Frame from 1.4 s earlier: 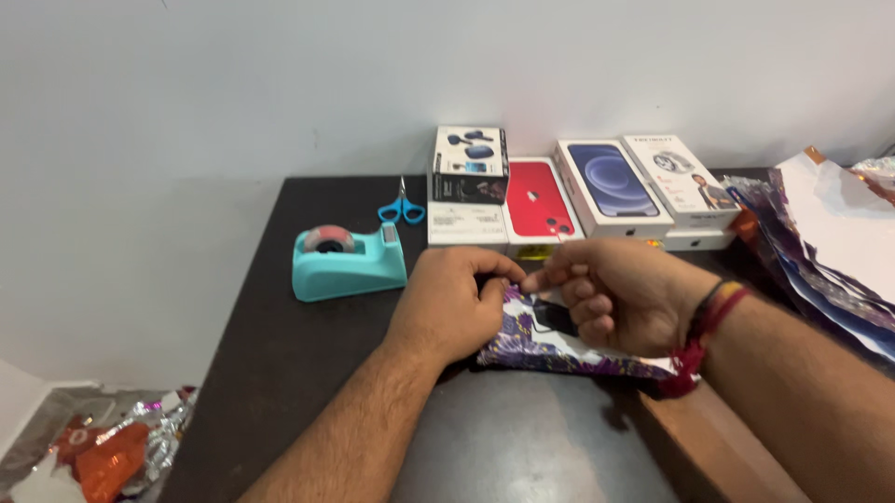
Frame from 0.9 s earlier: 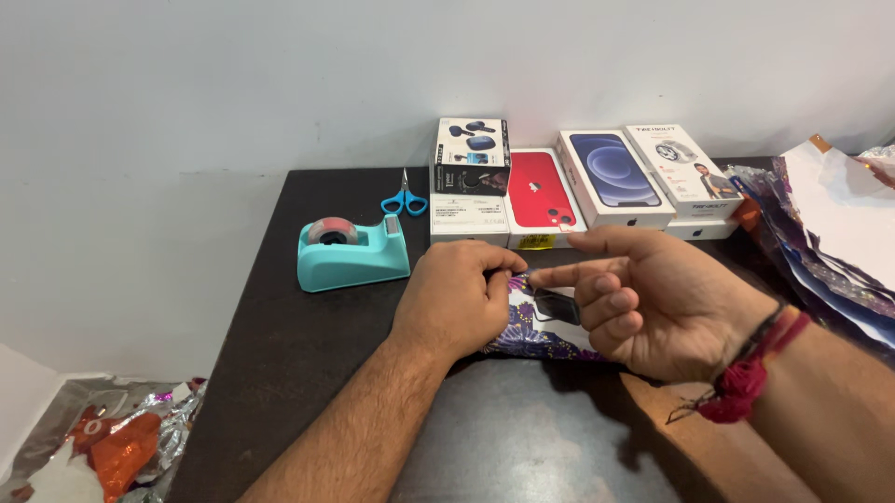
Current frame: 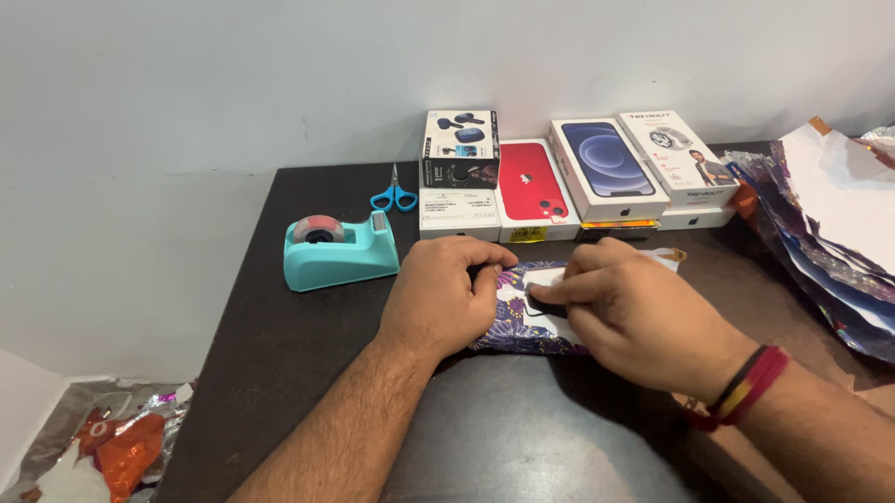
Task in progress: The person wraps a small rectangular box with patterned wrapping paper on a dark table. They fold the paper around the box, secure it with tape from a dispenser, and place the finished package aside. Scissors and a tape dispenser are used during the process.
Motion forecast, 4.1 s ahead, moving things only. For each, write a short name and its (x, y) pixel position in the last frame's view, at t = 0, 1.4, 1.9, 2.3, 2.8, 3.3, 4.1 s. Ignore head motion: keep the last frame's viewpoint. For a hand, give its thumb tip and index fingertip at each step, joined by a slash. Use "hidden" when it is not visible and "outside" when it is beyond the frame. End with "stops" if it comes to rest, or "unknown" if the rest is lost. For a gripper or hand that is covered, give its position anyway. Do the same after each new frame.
small box in purple patterned wrapping paper: (543, 307) (554, 318) (571, 315) (579, 315) (620, 352) stops
left hand: (492, 265)/(511, 257) (526, 299)/(523, 267) (575, 273)/(562, 270) (569, 265)/(560, 270) (610, 293)/(598, 283) (595, 280)/(597, 255) (615, 288)/(620, 273)
right hand: (577, 311)/(534, 296) (666, 278)/(664, 270) (692, 280)/(688, 273) (669, 353)/(676, 338) (685, 268)/(686, 256) (694, 329)/(684, 257) (694, 262)/(687, 250)

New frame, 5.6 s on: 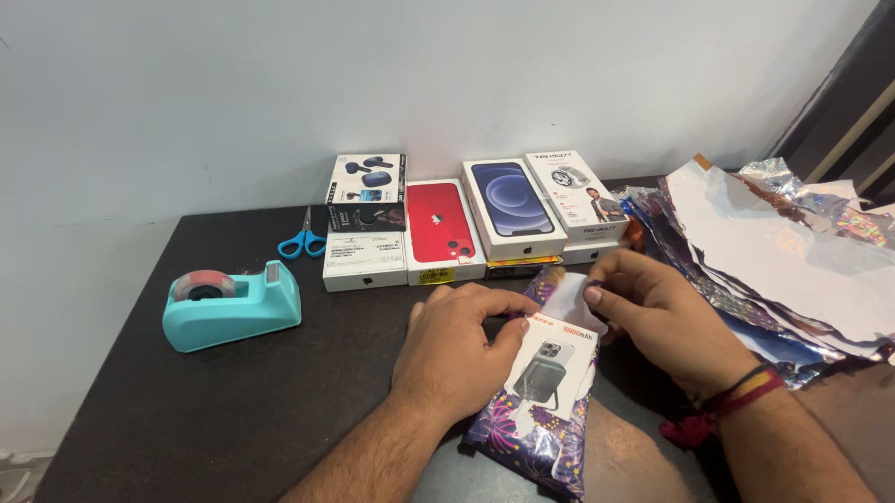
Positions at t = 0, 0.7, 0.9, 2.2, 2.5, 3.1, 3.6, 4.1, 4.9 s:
small box in purple patterned wrapping paper: (540, 391) (566, 395) (564, 393) (509, 365) (509, 367) (506, 366) (504, 367) (508, 371) (501, 346)
left hand: (524, 325)/(530, 314) (528, 338)/(521, 295) (528, 334)/(527, 314) (488, 307)/(480, 292) (497, 327)/(480, 301) (483, 319)/(472, 297) (464, 323)/(458, 291) (465, 328)/(480, 309) (468, 337)/(471, 310)
right hand: (588, 295)/(589, 300) (575, 303)/(588, 279) (568, 299)/(574, 277) (530, 300)/(518, 287) (539, 299)/(523, 294) (526, 305)/(528, 303) (528, 306)/(521, 296) (534, 314)/(530, 309) (487, 408)/(480, 287)

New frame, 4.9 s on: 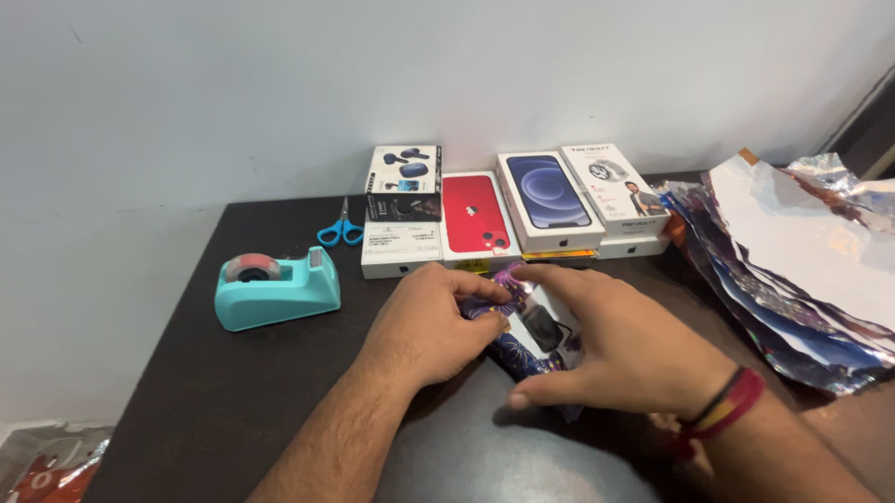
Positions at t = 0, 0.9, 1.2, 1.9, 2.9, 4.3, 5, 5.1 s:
small box in purple patterned wrapping paper: (537, 335) (525, 302) (529, 302) (508, 302) stops
strip of clear tape: hidden hidden hidden hidden (314, 255) (349, 253) hidden hidden
left hand: (503, 327)/(506, 301) (514, 330)/(510, 305) (514, 340)/(512, 307) (254, 233)/(263, 230) (281, 235)/(294, 258) (327, 250)/(298, 261) (293, 238)/(256, 220) (304, 257)/(275, 230)
right hand: (522, 396)/(515, 278) (514, 343)/(520, 298) (520, 346)/(517, 300) (372, 258)/(372, 249) (328, 248)/(346, 256) (353, 258)/(370, 233) (470, 207)/(473, 191) (511, 244)/(509, 213)

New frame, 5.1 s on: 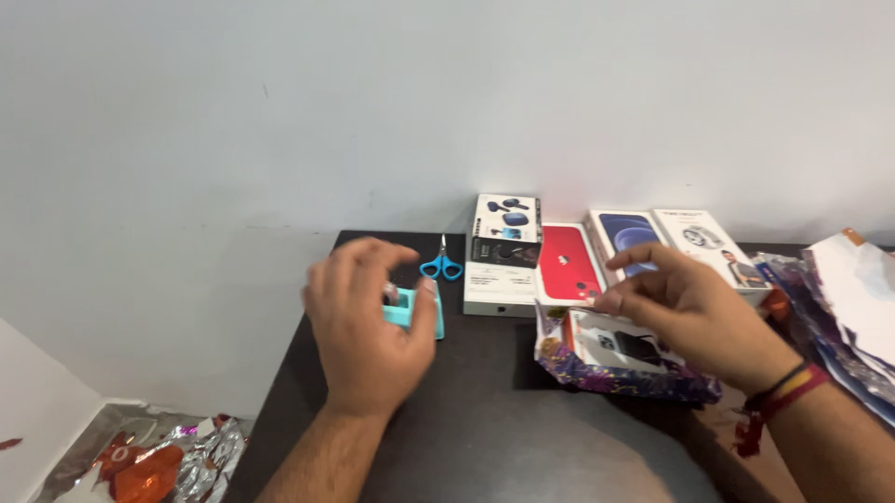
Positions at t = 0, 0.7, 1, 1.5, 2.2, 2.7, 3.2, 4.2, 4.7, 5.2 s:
small box in purple patterned wrapping paper: (622, 355) (603, 357) (617, 355) (625, 360) (625, 357) (622, 358) (614, 355) (610, 351) (603, 351) (602, 354)
left hand: (423, 288)/(406, 261) (549, 342)/(534, 302) (572, 333)/(563, 291) (607, 342)/(598, 320) (591, 359)/(573, 364) (604, 368)/(592, 364) (595, 360)/(568, 285) (594, 365)/(585, 330) (593, 365)/(582, 332) (582, 346)/(578, 337)
right hand: (610, 299)/(606, 267) (619, 364)/(620, 282) (610, 383)/(613, 282) (602, 387)/(615, 265) (617, 381)/(622, 274) (614, 378)/(621, 271) (618, 376)/(623, 275) (646, 335)/(634, 305) (602, 347)/(626, 338) (590, 356)/(611, 345)

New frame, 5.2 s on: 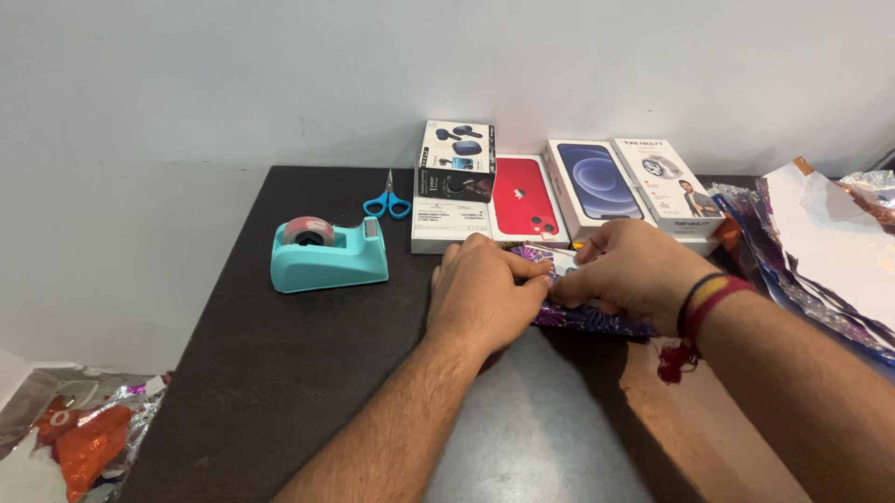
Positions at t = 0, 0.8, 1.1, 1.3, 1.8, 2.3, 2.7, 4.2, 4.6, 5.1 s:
small box in purple patterned wrapping paper: (568, 291) (574, 290) (574, 291) (575, 287) (566, 285) (570, 289) (576, 295) (588, 312) (581, 315) (568, 317)
left hand: (548, 283)/(544, 275) (553, 287)/(541, 266) (555, 291)/(538, 270) (561, 291)/(541, 267) (560, 291)/(542, 265) (572, 303)/(542, 269) (525, 263)/(512, 246) (540, 277)/(532, 275) (542, 277)/(546, 264) (547, 261)/(541, 241)
right hand: (556, 294)/(577, 281) (580, 250)/(578, 269) (623, 250)/(610, 273) (650, 266)/(624, 280) (585, 338)/(568, 291) (601, 333)/(610, 267) (603, 344)/(637, 244) (620, 353)/(627, 275) (565, 352)/(565, 256) (558, 291)/(549, 256)

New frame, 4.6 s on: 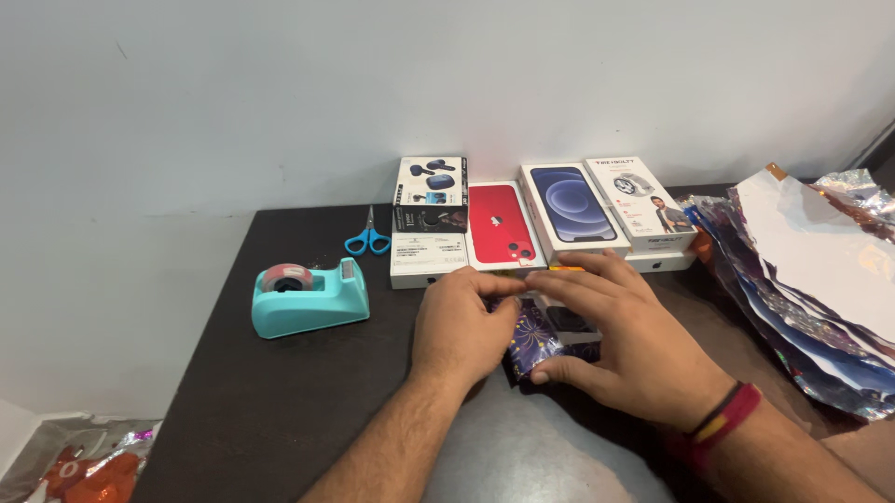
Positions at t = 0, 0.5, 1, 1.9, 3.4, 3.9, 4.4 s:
strip of clear tape: hidden hidden hidden (331, 253) (400, 257) (492, 265) (495, 253)
left hand: (514, 303)/(518, 290) (515, 289)/(509, 269) (250, 242)/(255, 230) (305, 245)/(308, 278) (337, 265)/(310, 269) (441, 247)/(434, 228) (485, 251)/(492, 251)
right hand: (537, 379)/(533, 283) (527, 319)/(518, 283) (346, 253)/(338, 243) (332, 243)/(352, 252) (393, 240)/(412, 247) (526, 245)/(507, 219) (531, 263)/(513, 214)

